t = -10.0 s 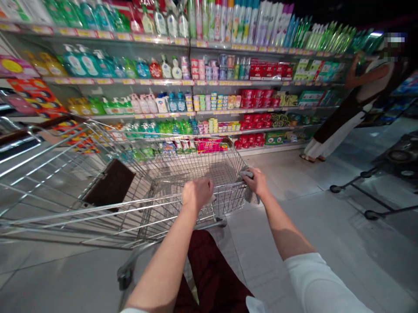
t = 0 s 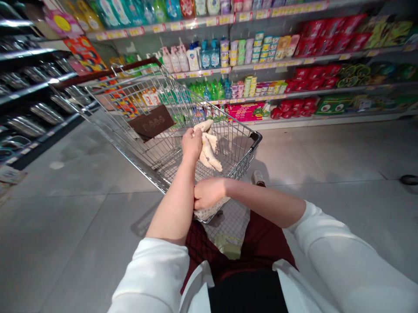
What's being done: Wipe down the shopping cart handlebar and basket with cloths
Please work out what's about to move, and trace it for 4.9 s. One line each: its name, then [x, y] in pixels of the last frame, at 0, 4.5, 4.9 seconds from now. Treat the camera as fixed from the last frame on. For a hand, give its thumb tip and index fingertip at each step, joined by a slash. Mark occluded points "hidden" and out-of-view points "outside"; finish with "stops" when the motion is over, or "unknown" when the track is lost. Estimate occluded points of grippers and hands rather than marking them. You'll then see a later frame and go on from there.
metal wire shopping cart: [176, 143] [182, 153] [181, 154]
cream dotted cloth: [208, 148] [197, 195] [191, 205]
gray cloth: [209, 210] hidden [244, 140]
left hand: [198, 130]/[200, 134] [194, 203]/[197, 200] [177, 210]/[175, 201]

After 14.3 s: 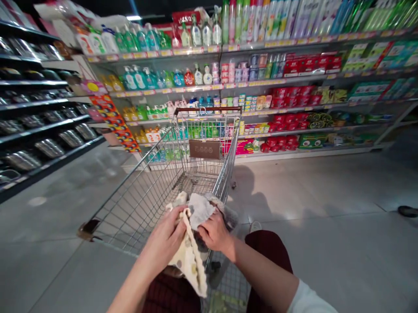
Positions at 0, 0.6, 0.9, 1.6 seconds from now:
cream dotted cloth: [188, 248] [208, 253] [194, 227] [200, 204]
gray cloth: [206, 211] [224, 188] [220, 188] [218, 188]
left hand: [187, 219]/[191, 209] [194, 230]/[197, 227] [184, 221]/[185, 217] [210, 218]/[205, 202]
right hand: [197, 227]/[193, 230] [217, 174]/[218, 180] [215, 175]/[216, 181] [212, 175]/[214, 180]

